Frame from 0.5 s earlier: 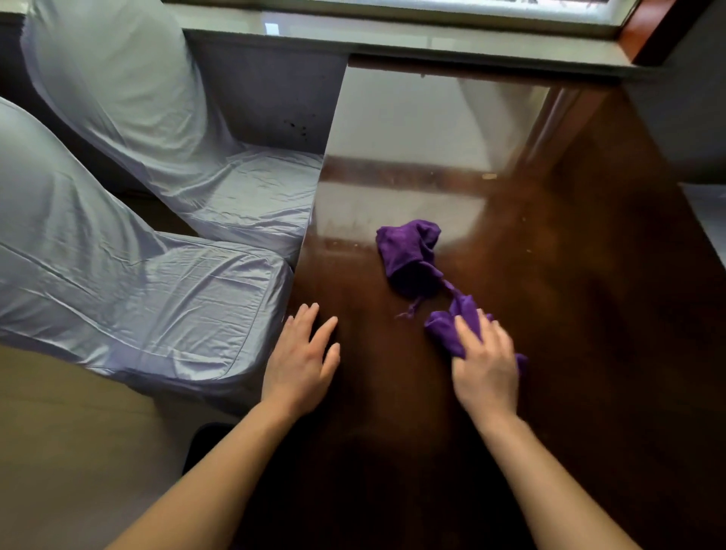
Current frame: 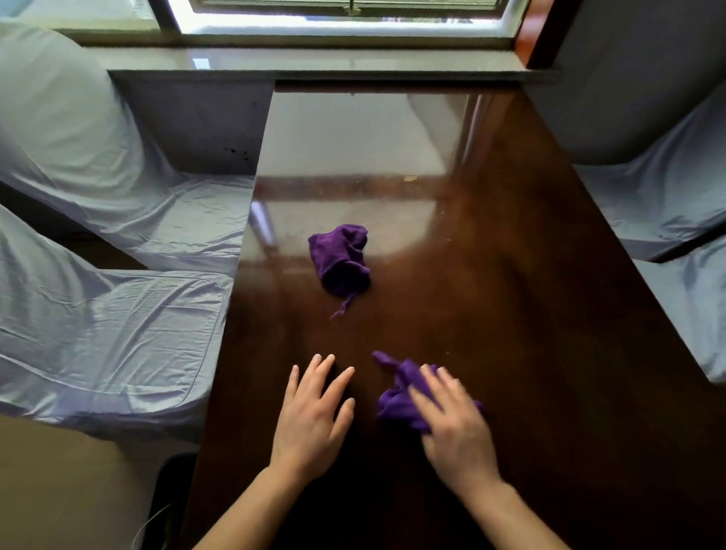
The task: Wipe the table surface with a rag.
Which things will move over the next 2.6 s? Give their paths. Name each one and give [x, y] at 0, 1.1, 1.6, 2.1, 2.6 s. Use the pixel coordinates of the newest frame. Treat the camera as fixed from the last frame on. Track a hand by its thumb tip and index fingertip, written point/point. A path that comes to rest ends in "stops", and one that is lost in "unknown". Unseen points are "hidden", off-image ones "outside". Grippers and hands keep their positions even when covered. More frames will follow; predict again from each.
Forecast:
purple rag: [414, 397] [483, 392] [565, 298] [386, 348] [284, 277]
left hand: [349, 398]/[347, 366] [439, 383]/[433, 350] [438, 381]/[431, 349] [329, 363]/[325, 335] [270, 335]/[257, 310]
right hand: [432, 427]/[417, 389] [498, 418]/[480, 381] [563, 312]/[566, 295] [381, 372]/[370, 343] [280, 280]/[277, 265]

